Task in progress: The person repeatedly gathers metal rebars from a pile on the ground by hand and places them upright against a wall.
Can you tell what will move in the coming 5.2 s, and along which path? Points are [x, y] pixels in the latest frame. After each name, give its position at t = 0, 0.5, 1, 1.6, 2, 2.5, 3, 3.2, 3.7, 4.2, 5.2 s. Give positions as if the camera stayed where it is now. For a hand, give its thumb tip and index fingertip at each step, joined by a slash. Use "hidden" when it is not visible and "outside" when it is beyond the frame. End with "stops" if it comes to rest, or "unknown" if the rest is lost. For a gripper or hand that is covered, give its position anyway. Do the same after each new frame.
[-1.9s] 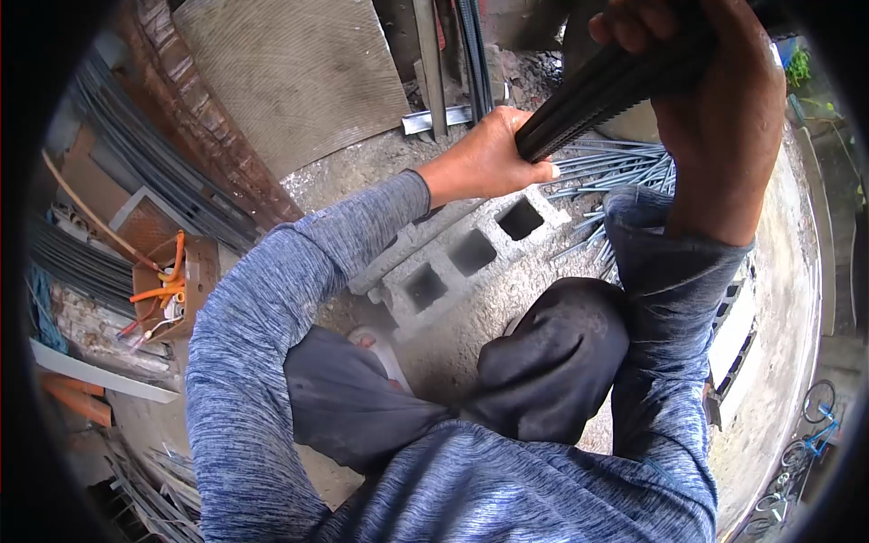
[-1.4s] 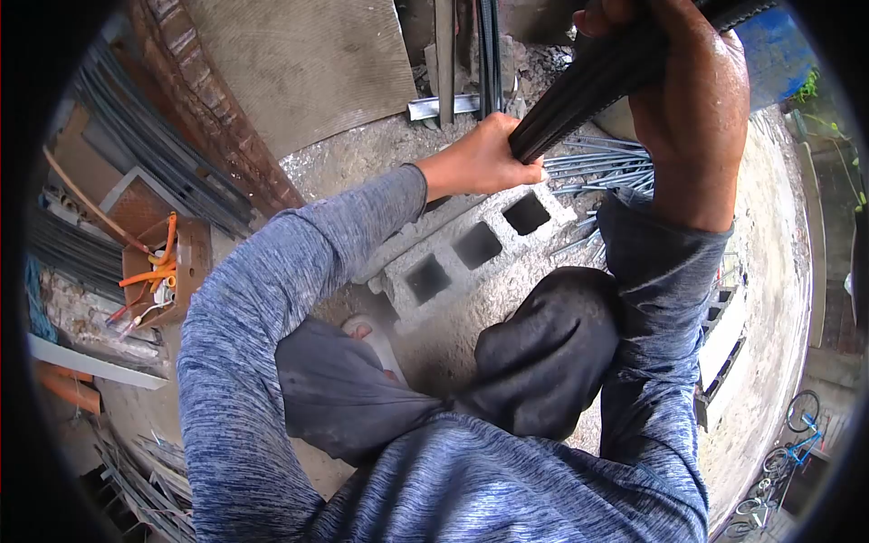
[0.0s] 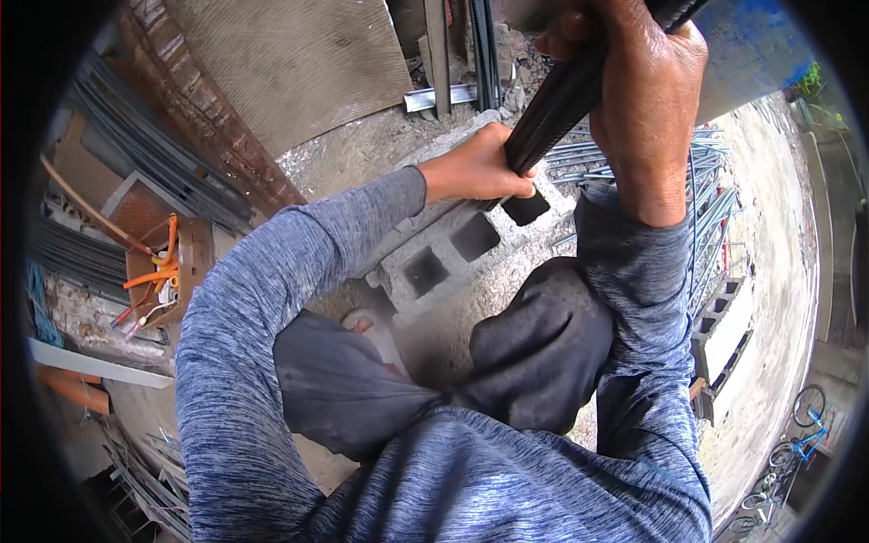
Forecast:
bundle of steel rebars: [568, 95] [591, 77] [669, 58] outside outside outside outside outside outside outside outside
left hand: [534, 193]/[525, 180] [552, 178]/[539, 171] [613, 141]/[589, 104] [332, 236]/[305, 201] [311, 213]/[292, 190] [348, 183]/[329, 168] [370, 198]/[353, 176] [374, 202]/[354, 180] [362, 207]/[343, 185] [355, 207]/[340, 188] [382, 232]/[360, 204]

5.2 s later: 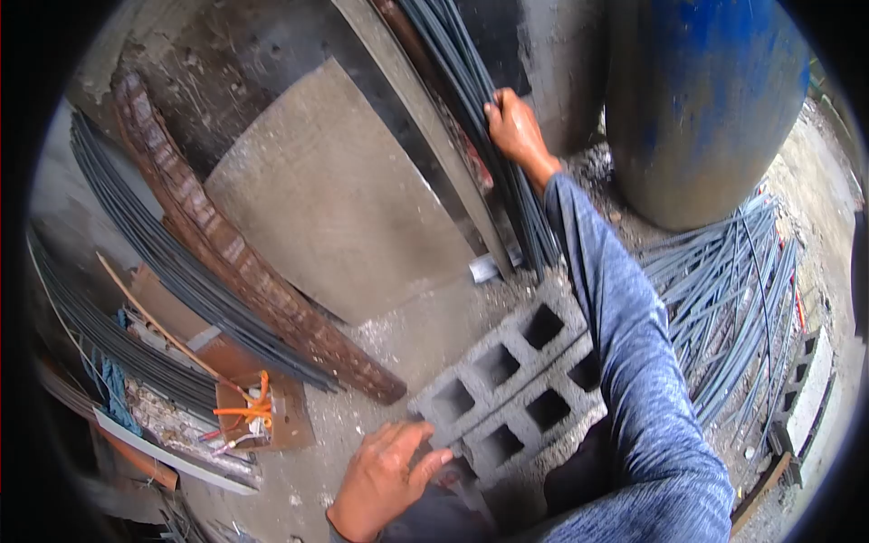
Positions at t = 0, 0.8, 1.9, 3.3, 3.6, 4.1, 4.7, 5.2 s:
bundle of steel rebars: [492, 115] [527, 129] [496, 117] hidden hidden hidden hidden hidden
bundle of steel rebars: hidden hidden hidden [750, 352] [747, 350] [748, 351] [753, 350] [758, 373]
left hand: [449, 457]/[430, 434] [446, 469]/[425, 444] [459, 466]/[435, 442] [482, 454]/[468, 433] [474, 451]/[460, 432] [469, 458]/[457, 439] [478, 470]/[466, 443] [540, 503]/[534, 432]
right hand: [486, 106]/[498, 99] [513, 86]/[532, 63] [498, 137]/[514, 110] [705, 377]/[732, 383] [711, 381]/[731, 383] [718, 381]/[716, 384] [733, 361]/[728, 360] [760, 355]/[759, 365]

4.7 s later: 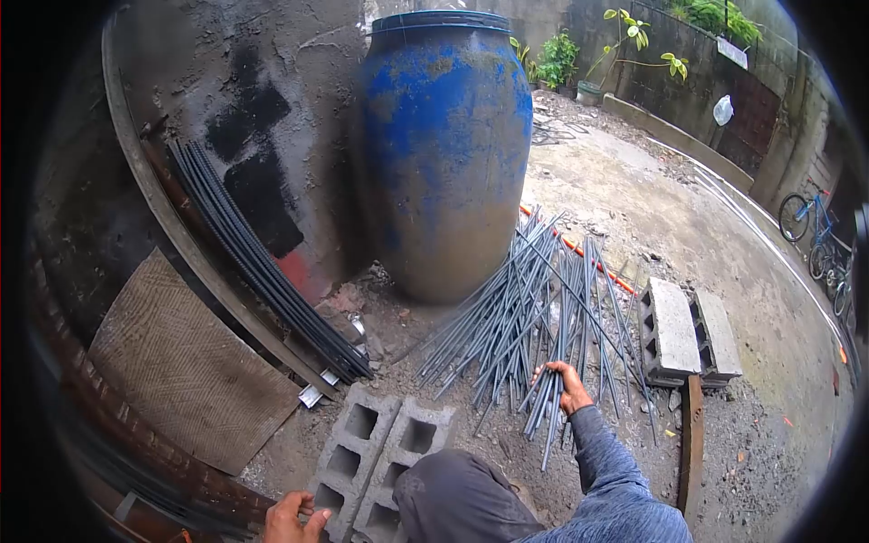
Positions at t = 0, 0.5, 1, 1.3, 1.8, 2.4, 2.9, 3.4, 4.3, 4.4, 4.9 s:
bundle of steel rebars: [565, 346] [548, 364] [440, 424] [393, 438] [405, 433] [437, 405] [420, 405] [426, 428] [476, 278] [459, 275] [415, 268]
left hand: [326, 516]/[314, 504] [331, 501]/[322, 468] [187, 441]/[276, 452] [203, 480]/[264, 452] [240, 443]/[266, 423] [370, 467]/[354, 408] [360, 444]/[351, 429] [356, 484]/[348, 470] [348, 402]/[325, 367] [333, 442]/[309, 410] [319, 501]/[295, 477]
right hand: [550, 365]/[546, 367] [536, 352]/[541, 359] [397, 421]/[395, 425] [395, 413]/[391, 418] [406, 398]/[392, 413] [395, 399]/[377, 402] [506, 366]/[461, 378] [511, 352]/[495, 356] [495, 216]/[485, 215] [432, 234]/[441, 231] [370, 275]/[382, 277]

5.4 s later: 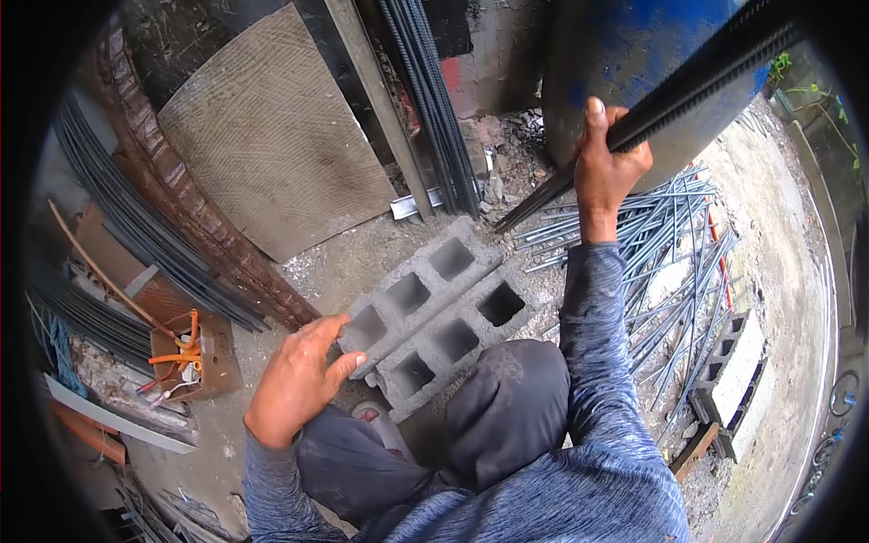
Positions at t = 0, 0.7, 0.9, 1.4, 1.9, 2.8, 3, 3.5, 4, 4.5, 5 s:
bundle of steel rebars: [627, 132] [492, 51] [465, 22] [451, 21] [445, 54] hidden hidden hidden hidden hidden hidden
bundle of steel rebars: hidden hidden hidden hidden hidden [692, 324] [692, 324] [697, 349] [700, 343] [682, 334] [680, 319]
left hand: [359, 359]/[341, 320] [356, 338]/[338, 303] [353, 341]/[333, 308] [349, 340]/[333, 311] [358, 337]/[342, 304] [381, 354]/[378, 321] [382, 351]/[376, 324] [373, 340]/[361, 319] [375, 338]/[362, 320] [375, 337]/[367, 315] [383, 342]/[369, 314]
right hand: [590, 102]/[591, 132] [461, 25]/[473, 32] [432, 16]/[446, 16] [425, 17]/[443, 21] [437, 51]/[458, 54] [653, 328]/[651, 333] [676, 334]/[685, 341] [676, 398]/[688, 404] [683, 372]/[685, 392] [666, 343]/[677, 367] [656, 336]/[668, 355]

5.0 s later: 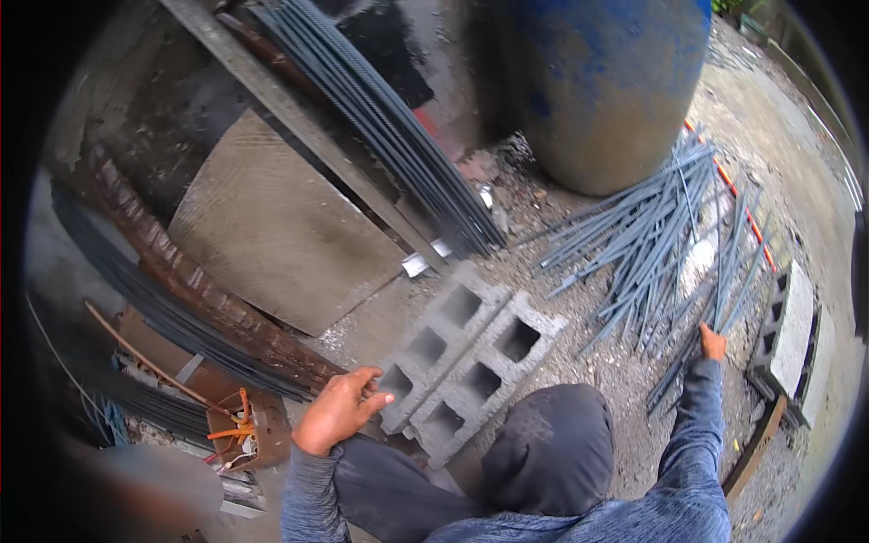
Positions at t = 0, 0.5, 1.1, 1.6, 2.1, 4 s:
bundle of steel rebars: [720, 299] [717, 314] [686, 307] [651, 317] [612, 354] [482, 154]
left hand: [391, 399]/[379, 374] [390, 401]/[381, 379] [471, 385]/[467, 343] [629, 345]/[610, 329] [582, 382]/[577, 365] [502, 200]/[491, 189]
right hand: [700, 324]/[718, 339] [706, 323]/[702, 327] [665, 303]/[661, 309] [602, 324]/[574, 322] [705, 309]/[670, 292] [469, 151]/[476, 149]

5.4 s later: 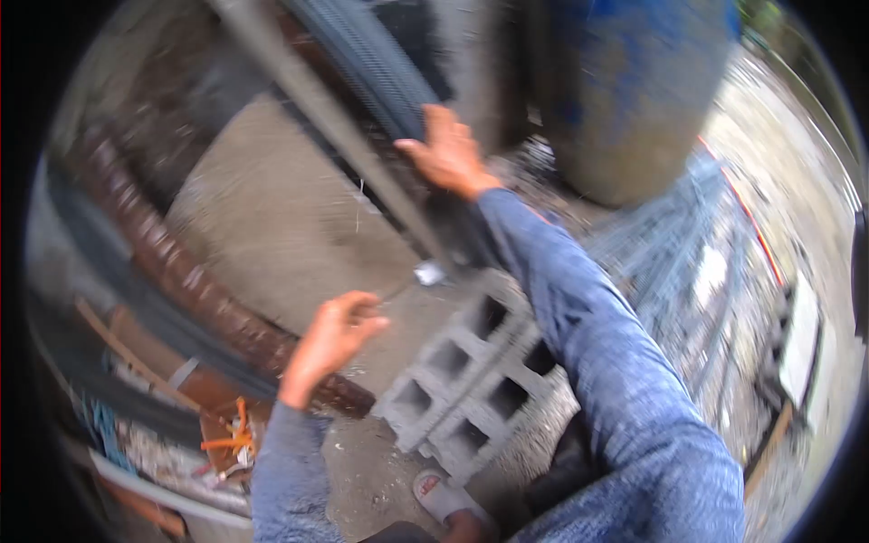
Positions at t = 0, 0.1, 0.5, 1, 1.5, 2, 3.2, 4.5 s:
bundle of steel rebars: hidden hidden [686, 260] [686, 260] [685, 268] [684, 266] [686, 274] [618, 339]
left hand: [384, 322]/[374, 303] [386, 323]/[378, 303] [419, 355]/[407, 329] [467, 461]/[458, 417] [454, 465]/[448, 426] [461, 477]/[450, 433] [461, 496]/[446, 448] [577, 371]/[569, 368]
right hand: [405, 143]/[433, 106] [412, 155]/[442, 115] [608, 237]/[629, 213] [647, 265]/[682, 283] [661, 281]/[685, 290] [656, 282]/[679, 289] [665, 293]/[664, 298] [660, 327]/[625, 341]

